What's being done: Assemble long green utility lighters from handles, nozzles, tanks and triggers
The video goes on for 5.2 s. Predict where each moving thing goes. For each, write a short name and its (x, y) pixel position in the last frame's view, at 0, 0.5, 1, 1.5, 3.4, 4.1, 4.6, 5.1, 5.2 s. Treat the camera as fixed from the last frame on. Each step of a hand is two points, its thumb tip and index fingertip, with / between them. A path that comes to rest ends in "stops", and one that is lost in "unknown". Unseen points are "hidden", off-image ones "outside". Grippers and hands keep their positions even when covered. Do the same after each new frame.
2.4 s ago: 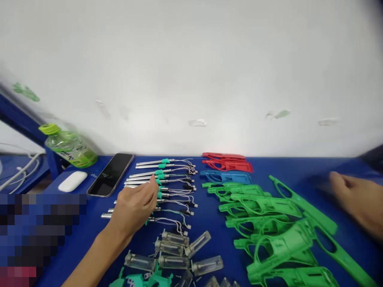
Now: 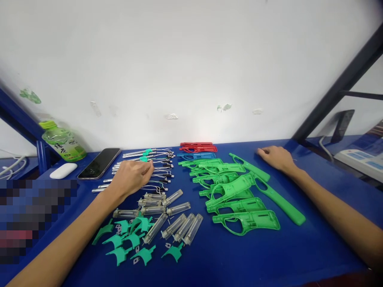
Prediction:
left hand: (153, 169)/(152, 161) (153, 170)/(152, 161) (148, 164)/(145, 156) (150, 167)/(147, 161) (154, 162)/(150, 156) (151, 158)/(141, 142) (138, 168)/(134, 163) stops

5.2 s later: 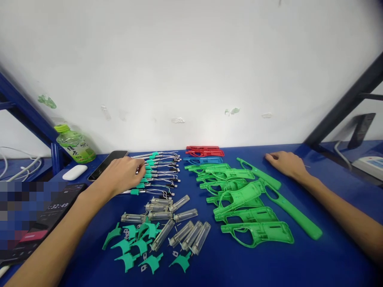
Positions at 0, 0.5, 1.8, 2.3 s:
left hand: (146, 173)/(141, 167) (140, 172)/(136, 165) (143, 171)/(139, 166) (130, 199)/(135, 191)
right hand: (265, 161)/(268, 157) (264, 162)/(266, 157) (254, 160)/(253, 155) (275, 243)/(262, 221)

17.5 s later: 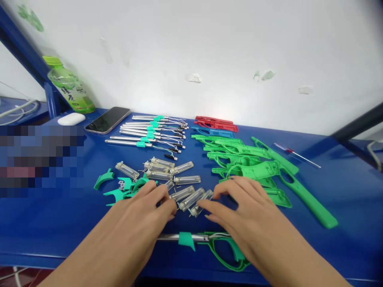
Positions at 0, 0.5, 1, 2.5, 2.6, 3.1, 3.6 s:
clear fuel tank: (201, 203) (223, 196) (233, 187) (209, 197) (208, 199) (202, 204) (202, 203)
left hand: (155, 218)/(173, 218) (159, 216)/(177, 213) (174, 188)/(182, 184) (206, 196)/(195, 209) (203, 191)/(194, 210) (210, 195)/(188, 218) (209, 196)/(187, 215)
right hand: (217, 207)/(201, 204) (222, 195)/(220, 193) (229, 187)/(226, 182) (219, 197)/(212, 197) (216, 198)/(209, 198) (220, 200)/(199, 196) (218, 195)/(198, 194)

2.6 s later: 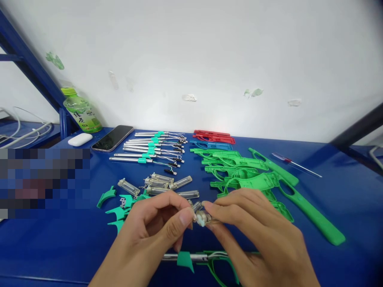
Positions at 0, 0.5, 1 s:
left hand: (198, 209)/(191, 229) (204, 213)/(185, 237) (204, 215)/(185, 234)
right hand: (212, 215)/(204, 216) (218, 218)/(196, 213) (214, 212)/(195, 211)

